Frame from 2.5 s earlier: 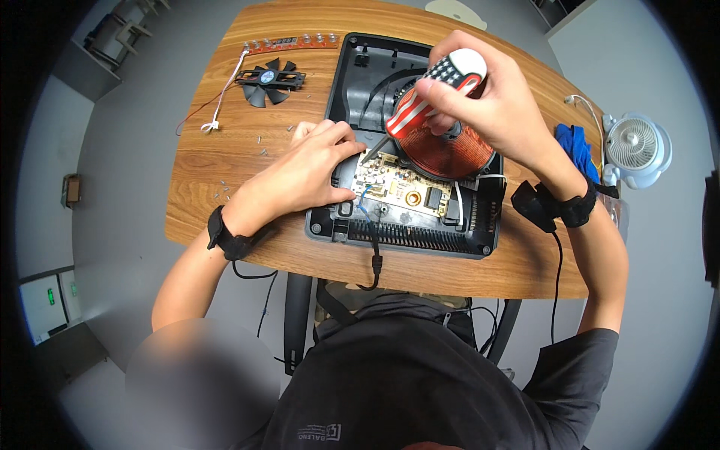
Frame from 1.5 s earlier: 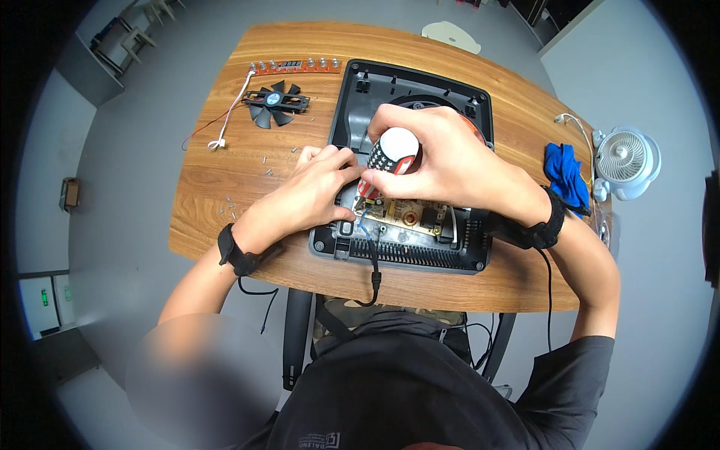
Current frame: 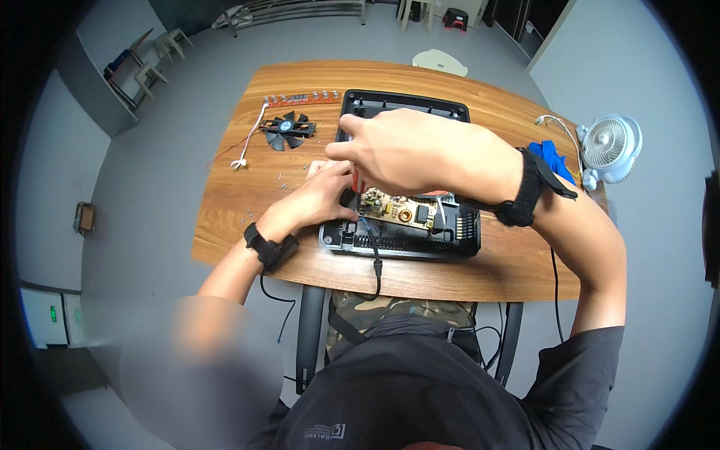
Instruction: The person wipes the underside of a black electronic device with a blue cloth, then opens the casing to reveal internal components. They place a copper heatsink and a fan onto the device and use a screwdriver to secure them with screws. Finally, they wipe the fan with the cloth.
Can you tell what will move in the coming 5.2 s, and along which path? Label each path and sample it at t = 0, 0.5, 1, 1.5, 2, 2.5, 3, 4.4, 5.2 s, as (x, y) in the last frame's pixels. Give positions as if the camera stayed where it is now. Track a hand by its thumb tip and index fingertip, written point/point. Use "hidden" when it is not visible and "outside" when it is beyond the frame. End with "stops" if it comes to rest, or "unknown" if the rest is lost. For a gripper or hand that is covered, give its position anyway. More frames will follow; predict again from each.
stars-and-stripes screwdriver: (358, 180) (358, 194) (362, 192) (369, 193) (365, 190) (363, 188) (364, 182) (366, 179) (362, 186)
right hand: (366, 173)/(359, 152) (349, 177)/(370, 154) (356, 173)/(377, 163) (365, 197)/(384, 176) (372, 198)/(374, 174) (380, 198)/(356, 170) (364, 193)/(365, 162) (385, 182)/(369, 158) (367, 186)/(381, 161)

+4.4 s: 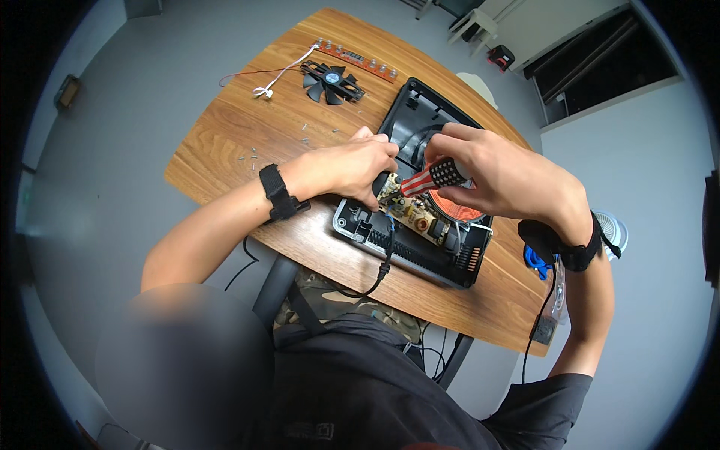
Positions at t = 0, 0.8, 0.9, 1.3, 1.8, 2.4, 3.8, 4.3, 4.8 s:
stars-and-stripes screwdriver: (425, 181) (414, 185) (413, 186) (416, 182) (418, 181) (410, 186) (402, 184) (404, 182) (427, 171)
left hand: (373, 210)/(392, 174) (368, 209)/(385, 177) (369, 210)/(386, 177) (365, 205)/(385, 175) (363, 203)/(384, 177) (365, 204)/(386, 178) (291, 135)/(295, 127) (302, 139)/(307, 133) (308, 139)/(307, 132)
right hand: (444, 194)/(437, 162) (422, 188)/(442, 169) (418, 183)/(439, 163) (417, 192)/(433, 171) (410, 189)/(432, 167) (414, 195)/(418, 165) (400, 195)/(415, 164) (404, 195)/(417, 166) (399, 196)/(412, 169)

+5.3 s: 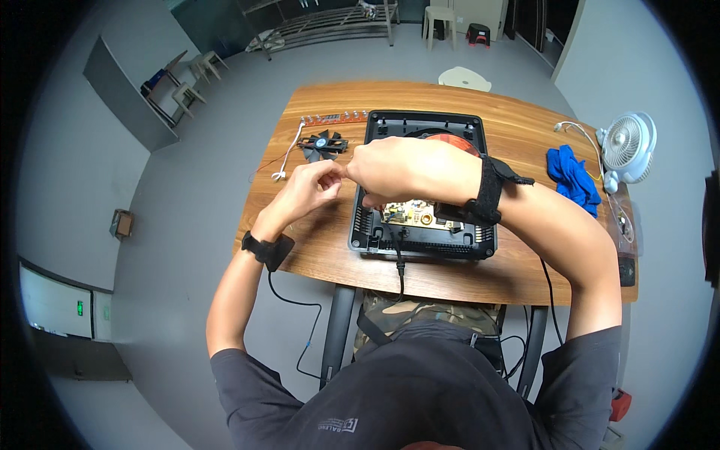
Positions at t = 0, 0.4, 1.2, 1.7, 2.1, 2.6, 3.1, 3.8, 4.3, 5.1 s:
stars-and-stripes screwdriver: (386, 159) (391, 143) (402, 136) (405, 131) (407, 126) (412, 125) (416, 127) (422, 143) (395, 157) (387, 159)
small metal screw: hidden (364, 181) (369, 169) (368, 163) (357, 161) (359, 159) (363, 161) (393, 177) (385, 187) (380, 191)
left hand: (336, 185)/(337, 179) (356, 189)/(359, 183) (364, 168)/(368, 168) (363, 163)/(366, 161) (352, 156)/(358, 160) (353, 156)/(359, 159) (359, 159)/(364, 161) (375, 231)/(383, 186) (382, 229)/(385, 193) (384, 229)/(384, 193)
right hand: (375, 202)/(377, 184) (392, 153)/(399, 124) (407, 142)/(414, 114) (410, 134)/(418, 108) (413, 127)/(420, 105) (420, 123)/(427, 106) (423, 123)/(430, 105) (429, 144)/(432, 126) (402, 157)/(396, 139) (395, 159)/(387, 142)

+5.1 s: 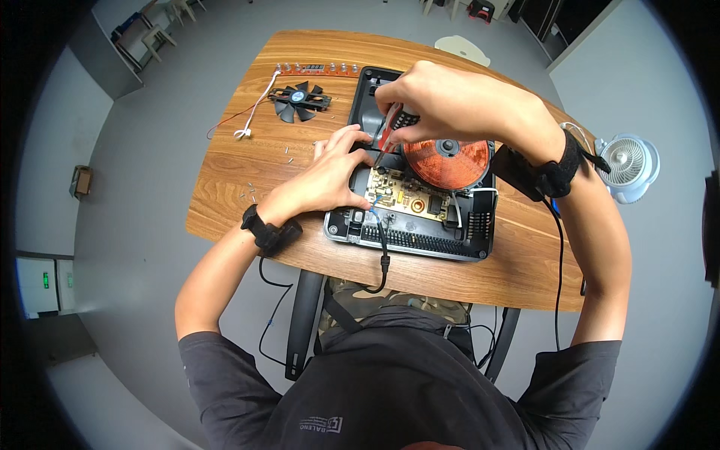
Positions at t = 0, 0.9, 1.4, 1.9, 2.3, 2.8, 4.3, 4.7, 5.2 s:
stars-and-stripes screwdriver: (388, 132) (391, 133) (384, 139) (387, 145) (382, 146) (379, 149) (383, 153) (382, 145) (387, 143)
right hand: (400, 134)/(391, 110) (389, 132)/(392, 99) (358, 118)/(387, 103) (365, 125)/(384, 120) (369, 129)/(380, 120) (371, 138)/(361, 113) (375, 142)/(380, 120) (383, 139)/(379, 109) (387, 147)/(384, 116)

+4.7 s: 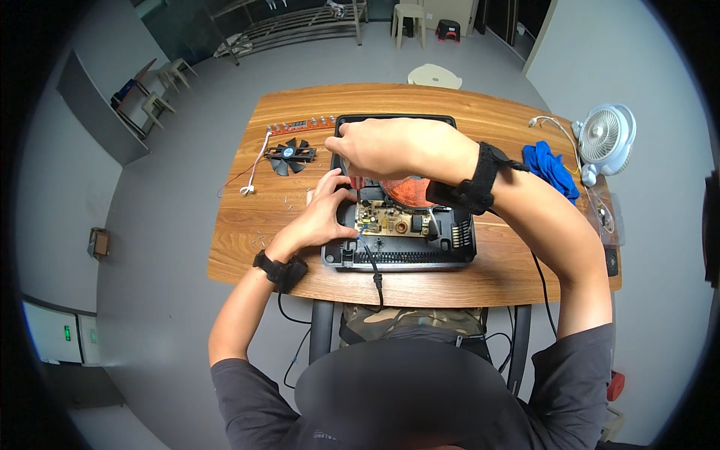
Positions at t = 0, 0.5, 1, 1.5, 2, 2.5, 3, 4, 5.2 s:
stars-and-stripes screwdriver: (357, 180) (360, 180) (357, 181) (360, 176) (371, 179) (372, 185) (389, 172) (429, 144) (521, 205)
right hand: (356, 175)/(349, 151) (361, 181)/(356, 156) (360, 183)/(360, 167) (363, 184)/(348, 158) (362, 183)/(382, 166) (358, 189)/(375, 171) (362, 188)/(361, 175) (395, 144)/(414, 130) (508, 205)/(523, 196)

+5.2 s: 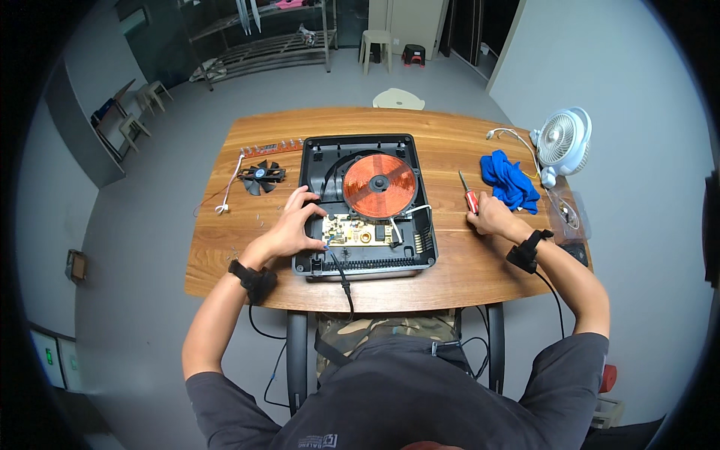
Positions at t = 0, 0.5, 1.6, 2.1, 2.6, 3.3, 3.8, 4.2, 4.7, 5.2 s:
round copper coil disc: (379, 184) (379, 184) (377, 185) (358, 208) (362, 211) (364, 210) (373, 204) (373, 205) (371, 206) (367, 207)
left hand: (322, 249)/(323, 216) (323, 250)/(324, 217) (345, 197)/(337, 172) (332, 219)/(323, 224) (336, 226)/(324, 232) (333, 229)/(320, 235) (327, 232)/(312, 234) (326, 235)/(311, 236) (329, 234)/(311, 238) (332, 229)/(317, 237)
right hand: (468, 213)/(483, 203) (461, 202)/(481, 196) (393, 200)/(383, 159) (377, 219)/(359, 176) (381, 220)/(362, 182) (401, 187)/(391, 177) (402, 202)/(394, 190) (396, 200)/(389, 191) (395, 200)/(392, 192) (400, 198)/(397, 192)

